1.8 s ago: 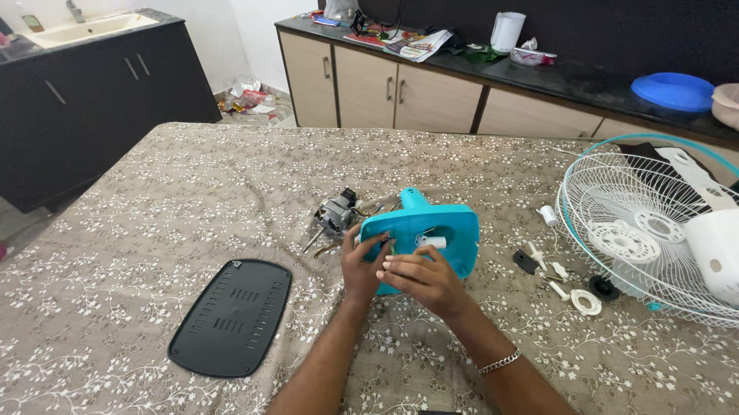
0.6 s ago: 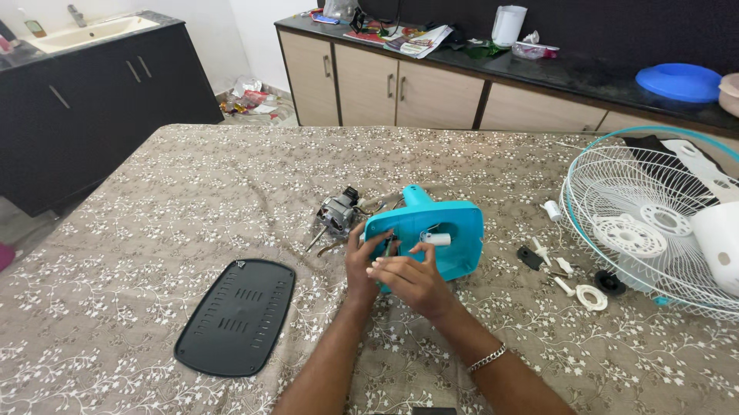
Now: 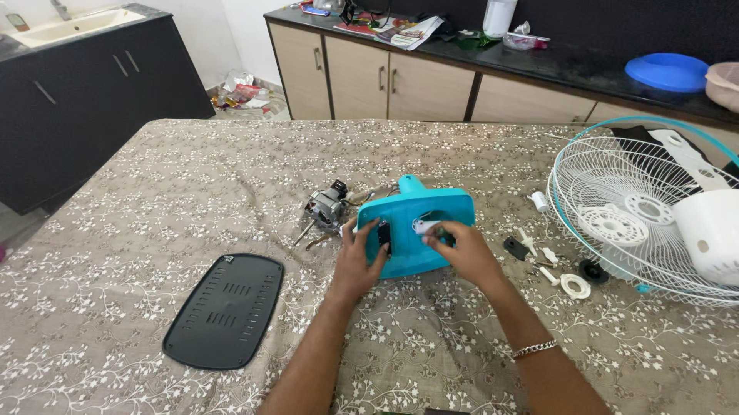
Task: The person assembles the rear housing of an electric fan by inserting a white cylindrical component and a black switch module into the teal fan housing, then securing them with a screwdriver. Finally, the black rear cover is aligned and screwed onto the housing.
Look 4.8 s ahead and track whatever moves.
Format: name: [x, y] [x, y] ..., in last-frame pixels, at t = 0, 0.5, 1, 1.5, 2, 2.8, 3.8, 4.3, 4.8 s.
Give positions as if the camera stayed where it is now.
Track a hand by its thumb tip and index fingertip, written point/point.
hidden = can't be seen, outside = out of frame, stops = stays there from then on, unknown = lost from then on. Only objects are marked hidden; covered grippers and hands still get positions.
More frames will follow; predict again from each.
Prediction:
green-handled screwdriver: [443, 237] [450, 282] [443, 273] [421, 255] [410, 254] [410, 256] [412, 261] [406, 260] [404, 262]
left hand: [386, 249]/[375, 220] [385, 248]/[372, 233] [394, 264]/[372, 227] [393, 262]/[372, 237] [391, 261]/[380, 245] stops
right hand: [426, 242]/[429, 235] [438, 294]/[441, 285] [437, 280]/[437, 270] [406, 254]/[406, 247] [397, 252]/[399, 246] [399, 254]/[399, 247] [399, 260]/[399, 255] [394, 261]/[396, 255] [393, 260]/[396, 257]

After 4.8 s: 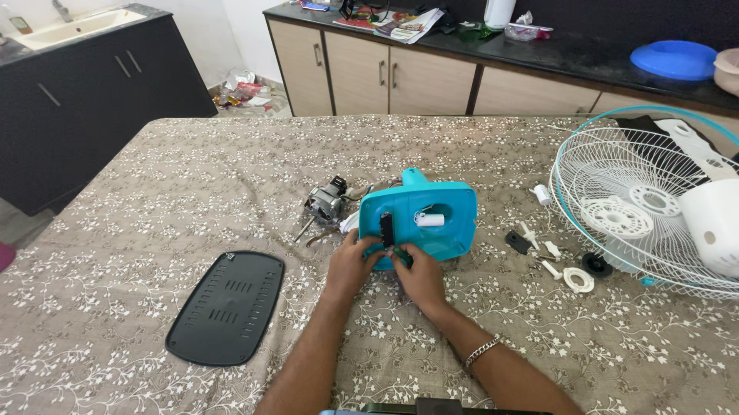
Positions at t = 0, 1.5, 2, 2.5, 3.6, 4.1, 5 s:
right hand: [392, 254]/[395, 251] [392, 267]/[397, 254] [392, 255]/[404, 249] [398, 255]/[402, 245] [397, 266]/[391, 253] stops

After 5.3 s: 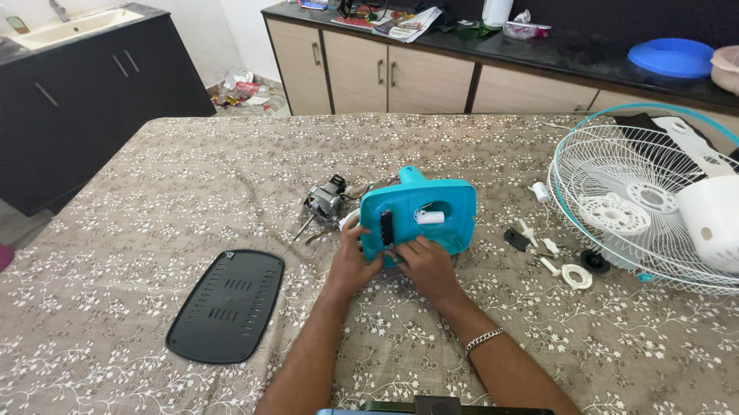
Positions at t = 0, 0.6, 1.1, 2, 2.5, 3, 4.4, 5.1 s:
teal fan housing: [418, 218] [418, 218] [420, 218] [412, 195] stops
green-handled screwdriver: [397, 256] [399, 258] [417, 247] [419, 227] [412, 244] [413, 247] [402, 244] [399, 248]
left hand: [381, 255]/[366, 227] [369, 247]/[351, 225] [382, 243]/[378, 232] [374, 229]/[377, 218] [371, 230]/[374, 219] [372, 231]/[375, 218] [383, 234]/[377, 218] [381, 233]/[376, 218]
right hand: [393, 261]/[395, 250] [397, 264]/[390, 250] [408, 248]/[415, 233] [411, 235]/[416, 226] [400, 247]/[409, 237] [401, 248]/[410, 239] [395, 252]/[392, 240] [398, 262]/[390, 254]

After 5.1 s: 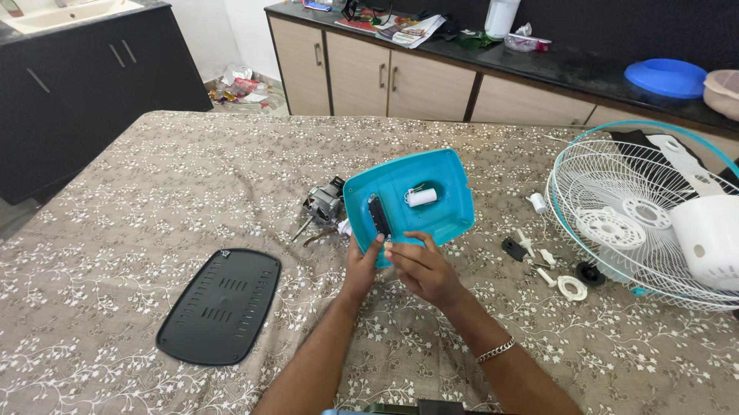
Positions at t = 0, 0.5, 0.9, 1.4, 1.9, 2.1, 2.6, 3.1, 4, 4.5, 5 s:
green-handled screwdriver: [398, 252] [406, 250] [405, 252] [404, 254] [403, 252] [405, 253] [402, 253] [418, 245] [399, 252] [397, 253] [393, 253]
right hand: [397, 266]/[389, 258] [396, 258]/[392, 250] [392, 261]/[393, 253] [389, 269]/[387, 259] [402, 260]/[396, 250] [393, 264]/[392, 256] [395, 262]/[402, 254] [413, 249]/[422, 238] [394, 260]/[392, 252] [393, 260]/[396, 257] [382, 260]/[394, 254]

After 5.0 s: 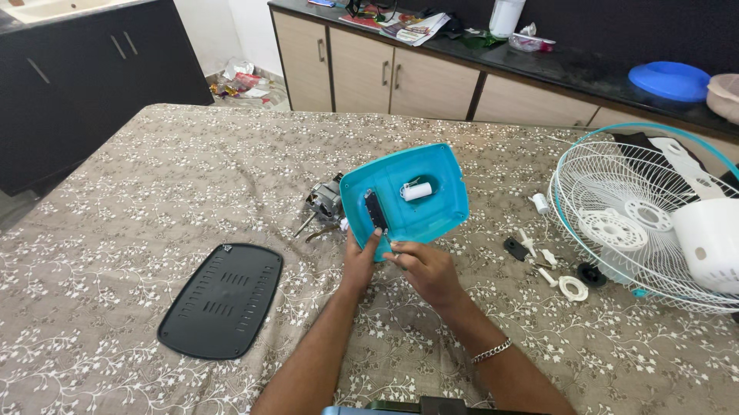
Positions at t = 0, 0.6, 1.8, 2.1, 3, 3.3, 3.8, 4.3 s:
teal fan housing: [404, 199] [406, 201] [411, 204] [411, 204] [407, 203] [414, 207] [419, 219] [422, 232]
green-handled screwdriver: [398, 251] [410, 256] [410, 255] [406, 255] [401, 254] [410, 255] [463, 238] [505, 254]
right hand: [386, 259]/[399, 252] [401, 255]/[408, 255] [400, 257]/[408, 256] [398, 257]/[404, 251] [393, 258]/[403, 254] [393, 253]/[406, 245] [448, 229]/[454, 210] [496, 247]/[501, 229]

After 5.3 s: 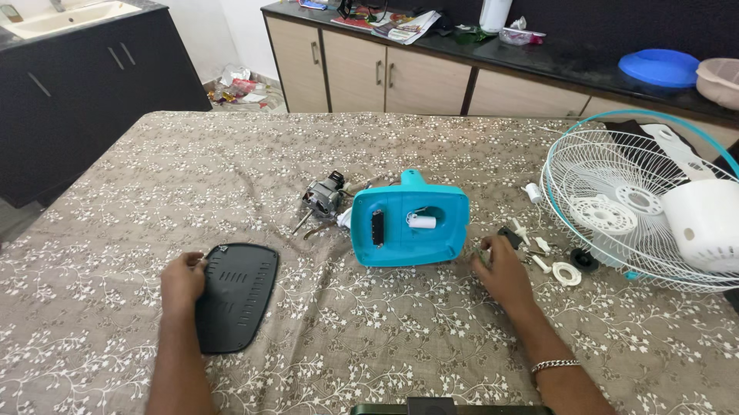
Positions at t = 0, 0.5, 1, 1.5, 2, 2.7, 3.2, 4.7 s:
teal fan housing: [410, 224] [413, 224] [400, 213] stops
black vented cover: [232, 297] [265, 308] [359, 326] [377, 310] stops
bunch of small screws: [223, 248] hidden hidden hidden hidden hidden [439, 255] [445, 265]
left hand: [205, 261]/[198, 255] [254, 257]/[262, 250] [363, 272]/[369, 268] [418, 275]/[417, 253] [421, 279]/[419, 262] [420, 281]/[419, 270] [436, 256]/[433, 247] [414, 266]/[415, 252]
right hand: [470, 259]/[481, 247] [429, 273]/[420, 263] [417, 257]/[413, 247] [426, 259]/[423, 251] [433, 248]/[429, 245] [454, 236]/[433, 240] [456, 237]/[432, 244] [456, 241]/[439, 244]

